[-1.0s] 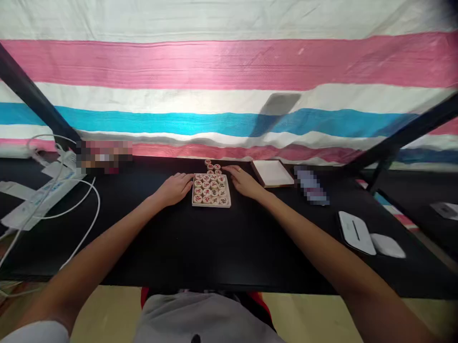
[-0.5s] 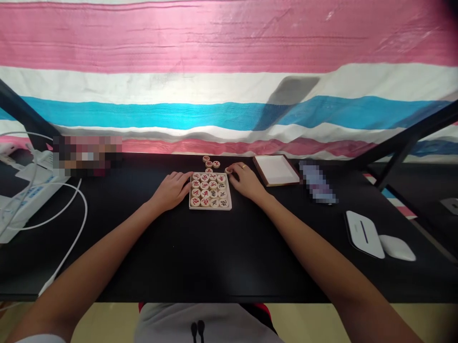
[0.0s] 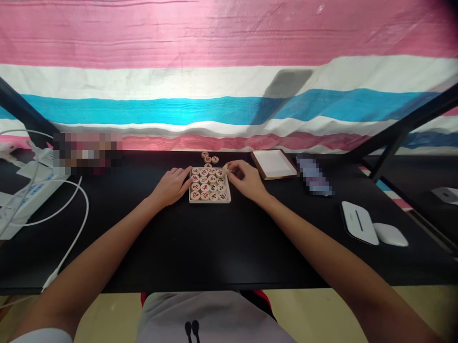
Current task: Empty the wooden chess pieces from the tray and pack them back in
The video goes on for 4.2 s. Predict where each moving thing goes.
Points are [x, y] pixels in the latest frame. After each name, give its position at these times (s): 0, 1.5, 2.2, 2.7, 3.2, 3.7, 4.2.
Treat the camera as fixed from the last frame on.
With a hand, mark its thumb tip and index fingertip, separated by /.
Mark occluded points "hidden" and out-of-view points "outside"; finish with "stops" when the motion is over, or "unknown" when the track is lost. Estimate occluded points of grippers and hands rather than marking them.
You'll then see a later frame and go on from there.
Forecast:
round wooden chess piece: [225, 170] [221, 179] stops
round wooden chess piece: [215, 160] [215, 160] [215, 160] [214, 160] [232, 169] [222, 183] [221, 187]
right hand: [228, 173]/[229, 172] [225, 185]/[223, 184] [227, 179]/[220, 177] [226, 168]/[214, 159] [233, 171]/[232, 169] [226, 190]/[224, 187] [224, 193]/[223, 192]

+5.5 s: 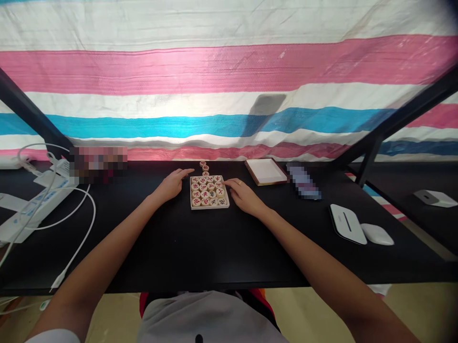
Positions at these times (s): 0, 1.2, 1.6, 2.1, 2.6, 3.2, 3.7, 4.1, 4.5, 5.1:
round wooden chess piece: [205, 174] [182, 182] [185, 184] [187, 185] [189, 183] [206, 192] [213, 194] [216, 195] hidden hidden
left hand: [180, 180]/[195, 170] [182, 184]/[181, 184] [184, 186]/[189, 176] [184, 188]/[190, 186] [184, 188]/[195, 188] [210, 198]/[209, 191] [214, 198]/[212, 200] [216, 203]/[219, 198] [217, 209]/[223, 194] [216, 209]/[217, 200]
right hand: [233, 191]/[219, 183] [230, 191]/[220, 185] [230, 192]/[220, 185] [229, 193]/[220, 185] [230, 193]/[219, 185] [236, 195]/[217, 188] [234, 195]/[217, 194] [230, 196]/[218, 193] [231, 199]/[218, 191] [232, 197]/[217, 195]

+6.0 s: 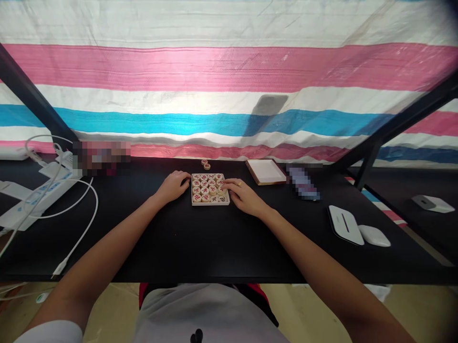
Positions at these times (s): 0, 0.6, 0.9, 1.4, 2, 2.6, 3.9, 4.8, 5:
round wooden chess piece: [207, 167] [207, 167] [207, 166] [184, 176] [184, 181] [182, 179] [190, 180] [219, 198] [217, 197]
left hand: [190, 180]/[192, 180] [188, 171]/[194, 171] [196, 170]/[209, 165] [185, 178]/[186, 177] [186, 183]/[190, 176] [186, 178]/[186, 176] [191, 182]/[195, 177] [220, 202]/[221, 200] [219, 201]/[219, 199]

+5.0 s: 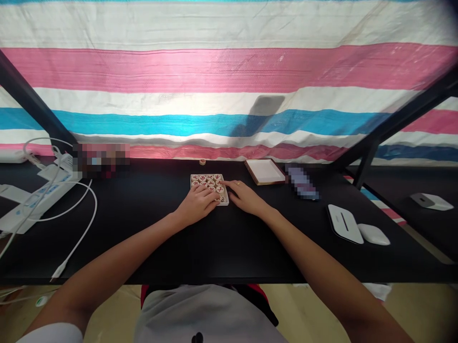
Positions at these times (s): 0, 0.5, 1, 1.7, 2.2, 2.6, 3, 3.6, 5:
round wooden chess piece: [203, 162] [203, 162] [203, 162] [203, 162] [203, 162] [203, 162] [198, 164] [195, 176] [218, 215]
left hand: [219, 202]/[219, 200] [218, 204]/[219, 202] [214, 202]/[213, 203] [205, 193]/[205, 194] [186, 173]/[190, 172] [194, 162]/[205, 157] [193, 165]/[198, 166] [198, 183]/[197, 174] [221, 222]/[222, 212]

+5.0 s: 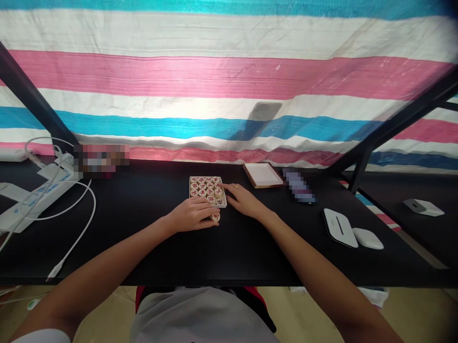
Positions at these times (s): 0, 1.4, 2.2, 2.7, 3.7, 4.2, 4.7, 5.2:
printed cardboard box lid: [263, 174] [263, 174] [263, 174] [263, 174] [263, 174] [262, 177] [236, 162] [217, 170]
round wooden chess piece: [216, 216] [218, 199] stops
left hand: [218, 223]/[220, 213] [216, 207]/[222, 201] [218, 212]/[223, 204] [219, 215]/[225, 204] [192, 185]/[190, 175] [193, 182]/[194, 179] [197, 185]/[200, 182] [199, 188]/[202, 189]
right hand: [227, 196]/[217, 184] [227, 194]/[216, 185] [228, 195]/[217, 185] [228, 196]/[217, 184] [237, 184]/[233, 175] [250, 185]/[247, 178] [252, 177]/[246, 172] [243, 177]/[239, 172]

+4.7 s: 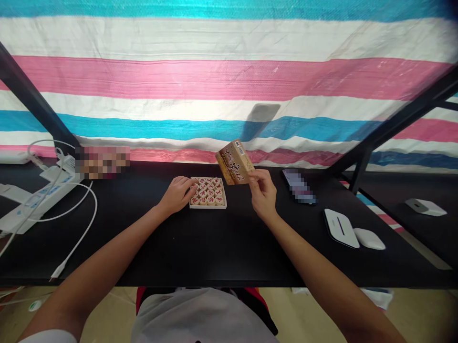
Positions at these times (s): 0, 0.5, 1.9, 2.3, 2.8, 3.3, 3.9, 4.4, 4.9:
square tray of wooden chess pieces: [208, 192] [208, 192] hidden hidden hidden [209, 193] [208, 192] [211, 186] [216, 184]
printed cardboard box lid: [235, 163] [217, 171] [209, 191] [208, 189] [208, 190] [209, 188] [208, 190] [211, 188] [216, 187]
left hand: [196, 186]/[200, 184] [199, 189]/[202, 190] [195, 189]/[196, 181] [197, 187]/[196, 175] [200, 189]/[197, 178] [201, 191]/[201, 179] [199, 184]/[199, 176] [200, 191]/[198, 184] [202, 191]/[202, 185]
right hand: [251, 178]/[245, 173] [242, 178]/[239, 173] [222, 195]/[221, 182] [221, 195]/[220, 178] [219, 194]/[219, 180] [220, 195]/[219, 192] [218, 198]/[220, 187] [219, 197]/[219, 189] [223, 194]/[225, 191]

